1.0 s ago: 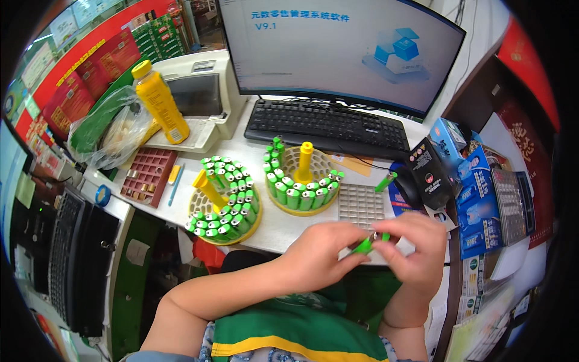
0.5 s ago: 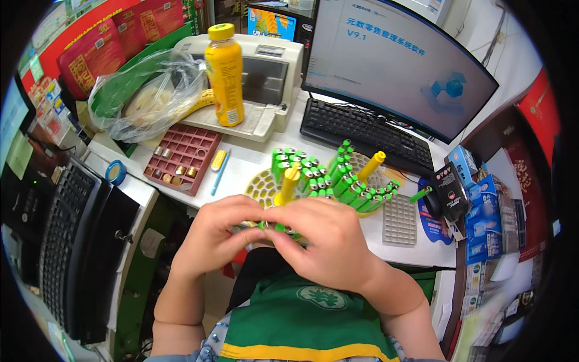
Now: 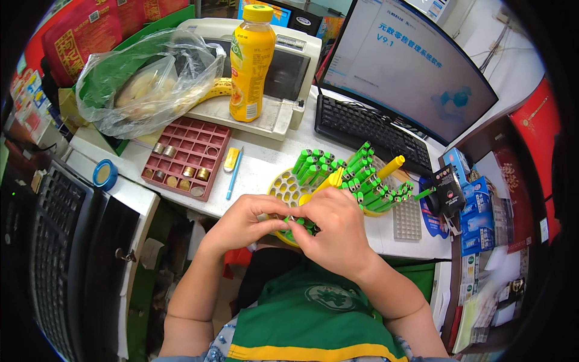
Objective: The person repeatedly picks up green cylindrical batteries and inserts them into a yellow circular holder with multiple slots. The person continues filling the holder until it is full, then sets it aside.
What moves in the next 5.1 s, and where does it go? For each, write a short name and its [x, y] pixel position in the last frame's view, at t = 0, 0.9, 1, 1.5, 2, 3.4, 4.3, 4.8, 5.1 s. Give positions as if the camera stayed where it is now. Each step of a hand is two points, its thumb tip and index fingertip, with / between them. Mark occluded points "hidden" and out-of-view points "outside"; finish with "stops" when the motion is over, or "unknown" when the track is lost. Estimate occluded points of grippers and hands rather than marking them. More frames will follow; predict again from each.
green lighter: [424, 194] [424, 194] [424, 194] [424, 194] [423, 195] [418, 203] [386, 259] [298, 215] [296, 226]
grey plastic grid tray: [407, 220] [407, 220] [407, 220] [407, 220] [407, 220] [387, 221] [401, 223] stops
left hand: [285, 228]/[294, 214] [284, 230]/[289, 219] [285, 229]/[288, 217] [238, 233]/[236, 225] [324, 282]/[328, 275] [415, 211]/[413, 205] [375, 265]/[387, 244] [296, 219]/[307, 204] [290, 225]/[298, 216]
right hand: [295, 224]/[299, 216] [294, 226]/[294, 223] [295, 225]/[294, 220] [370, 215]/[373, 209] [437, 203]/[441, 189] [426, 203]/[429, 199] [397, 257]/[405, 240] [310, 215]/[310, 199] [307, 224]/[304, 204]

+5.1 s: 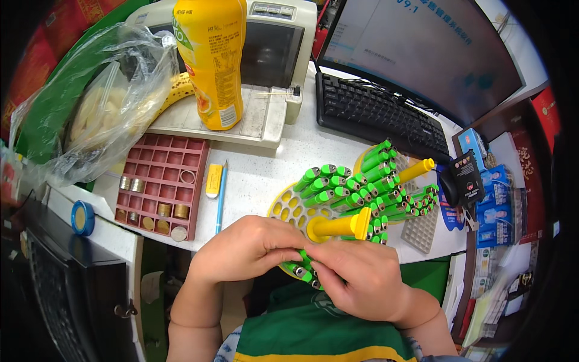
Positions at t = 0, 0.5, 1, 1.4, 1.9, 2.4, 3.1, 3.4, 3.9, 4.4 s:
yellow round slotted holder: [317, 230] [317, 230] [317, 230] [317, 230] [317, 230] [317, 230] [317, 230] [318, 229] [297, 213] [295, 208]
left hand: [297, 260]/[306, 248] [294, 260]/[301, 252] [290, 257]/[299, 248] [292, 257]/[301, 248] [289, 257]/[297, 249] [295, 260]/[302, 249] [292, 271]/[294, 243] [315, 278]/[290, 235] [263, 252]/[235, 197] [298, 251]/[239, 197]
right hand: [318, 265]/[313, 246] [315, 268]/[309, 250] [308, 265]/[306, 246] [308, 265]/[308, 248] [307, 267]/[313, 262] [304, 266]/[309, 259] [330, 269]/[334, 249] [343, 274]/[354, 253] [302, 262]/[324, 226] [350, 189]/[334, 161]

